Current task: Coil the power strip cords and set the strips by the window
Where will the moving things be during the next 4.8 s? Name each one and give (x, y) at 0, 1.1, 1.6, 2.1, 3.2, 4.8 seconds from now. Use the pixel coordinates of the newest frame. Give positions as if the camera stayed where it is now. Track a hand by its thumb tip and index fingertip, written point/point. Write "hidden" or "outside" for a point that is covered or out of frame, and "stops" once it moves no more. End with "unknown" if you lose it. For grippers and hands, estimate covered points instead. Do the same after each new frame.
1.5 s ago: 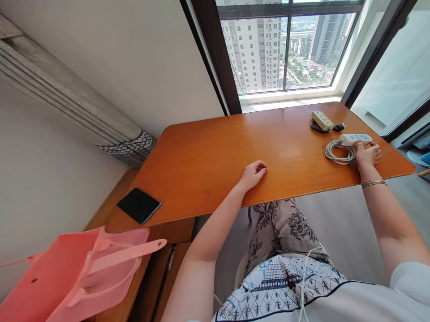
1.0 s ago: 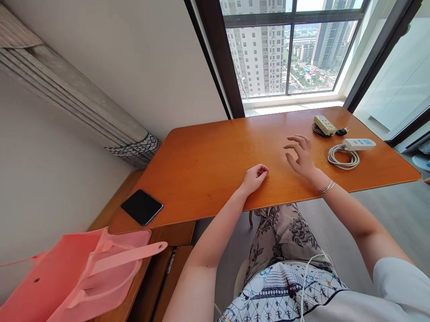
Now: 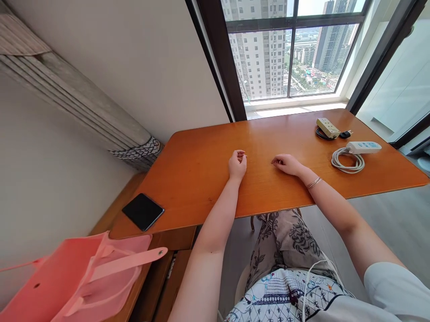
white power strip with white cord: (363, 148) (363, 148) (363, 148) (363, 148) (363, 148) (338, 156)
left hand: (244, 156)/(245, 154) (247, 160)/(248, 157) (248, 160)/(249, 158) (248, 160)/(249, 158) (248, 160)/(249, 157) (252, 161)/(253, 160)
right hand: (276, 164)/(271, 165) (274, 167)/(271, 167) (274, 167)/(271, 167) (273, 167)/(271, 168) (273, 167)/(271, 168) (321, 153)/(329, 155)

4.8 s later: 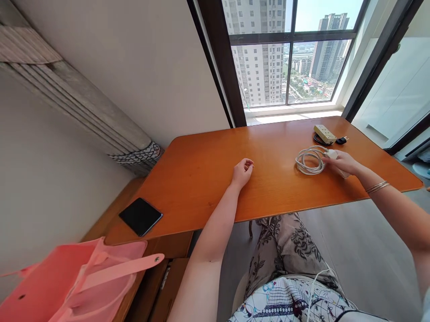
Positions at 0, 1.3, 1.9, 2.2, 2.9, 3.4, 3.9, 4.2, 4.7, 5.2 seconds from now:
white power strip with white cord: (336, 161) (320, 154) (314, 164) (314, 164) (311, 169) (311, 168) (309, 168) (307, 169) (300, 171) (296, 171)
left hand: (252, 166)/(253, 164) (212, 152)/(215, 155) (234, 160)/(229, 151) (245, 167)/(249, 161) (242, 166)/(244, 164) (246, 167)/(246, 162) (260, 176)/(259, 171) (257, 171)/(258, 165) (257, 167)/(258, 164) (262, 155)/(261, 156)
right hand: (319, 158)/(327, 160) (305, 154)/(311, 148) (305, 168)/(308, 160) (304, 169)/(308, 160) (303, 174)/(304, 164) (303, 174)/(304, 164) (302, 174)/(303, 164) (301, 175)/(302, 165) (296, 176)/(296, 167) (293, 174)/(294, 166)

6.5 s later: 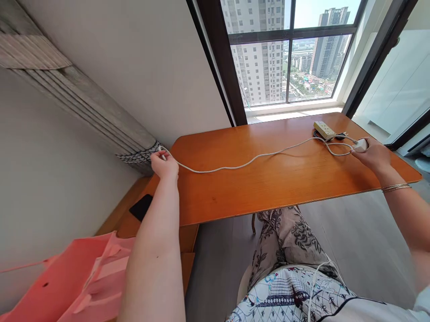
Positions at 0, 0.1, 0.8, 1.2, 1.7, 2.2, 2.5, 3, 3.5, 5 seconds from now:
white power strip with white cord: (361, 146) (358, 146) (346, 139) (388, 141) (360, 155) (357, 158) (365, 157) (362, 156) (366, 160) (366, 160)
cream power strip with black cord: (325, 131) (325, 131) (325, 131) (325, 131) (325, 131) (325, 131) (325, 131) (323, 129) (312, 128) (418, 124)
right hand: (352, 151)/(361, 142) (348, 150)/(355, 141) (327, 146)/(335, 127) (373, 146)/(383, 138) (351, 162)/(353, 149) (350, 152)/(352, 147) (330, 139)/(334, 136) (322, 135)/(334, 130) (314, 128)/(314, 133) (399, 119)/(397, 121)

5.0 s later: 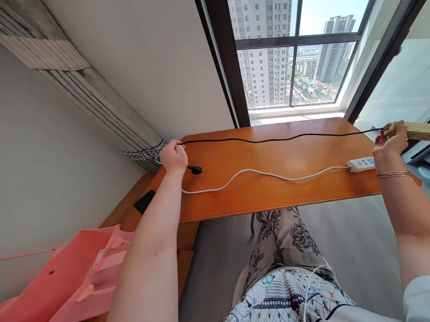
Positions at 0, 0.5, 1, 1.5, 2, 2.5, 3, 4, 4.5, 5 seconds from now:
white power strip with white cord: (365, 164) (365, 164) (365, 164) (365, 164) (361, 168) (339, 169) (258, 167) (262, 171) (231, 171) (217, 175)
cream power strip with black cord: (410, 131) (375, 154) (370, 163) (360, 158) (361, 159) (321, 149) (288, 146) (269, 157) (259, 159) (265, 159)
left hand: (182, 146)/(190, 147) (172, 154)/(175, 155) (188, 178)/(189, 177) (222, 162)/(221, 156) (240, 167)/(243, 167) (238, 143)/(234, 144) (245, 143)/(240, 156) (271, 127)/(270, 135) (253, 146)/(253, 149) (261, 163)/(262, 164)
right hand: (398, 125)/(396, 128) (357, 155)/(360, 155) (360, 162)/(359, 164) (322, 165)/(326, 158) (271, 176)/(267, 167) (266, 111)/(269, 113) outside outside unknown

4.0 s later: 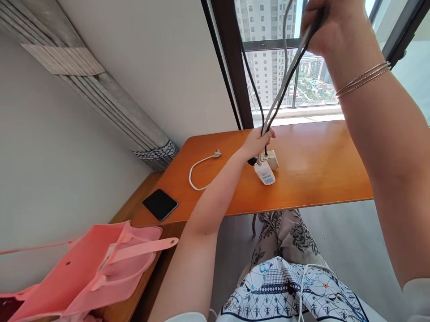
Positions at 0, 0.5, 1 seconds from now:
white power strip with white cord: (265, 173) (235, 173) (222, 176)
cream power strip with black cord: (271, 160) (262, 161) (268, 161)
left hand: (274, 131)/(273, 139) (256, 149)/(256, 151) (264, 164)/(265, 165)

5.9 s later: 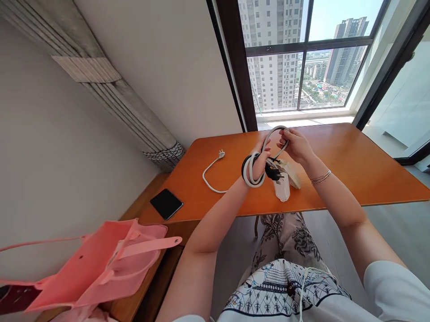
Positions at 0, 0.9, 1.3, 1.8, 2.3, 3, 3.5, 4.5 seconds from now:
white power strip with white cord: (282, 186) (280, 188) (282, 188) (285, 192) (282, 195) (286, 198) (293, 197) (299, 169)
cream power strip with black cord: (292, 175) (298, 171) (275, 153) (273, 158) (276, 157) hidden hidden (288, 159)
right hand: (280, 127)/(280, 134) (273, 155)/(268, 150) (280, 150)/(282, 138) (283, 147)/(279, 140) (280, 152)/(274, 148) (277, 153)/(275, 153) (284, 137)/(284, 135) (314, 117)/(316, 117)

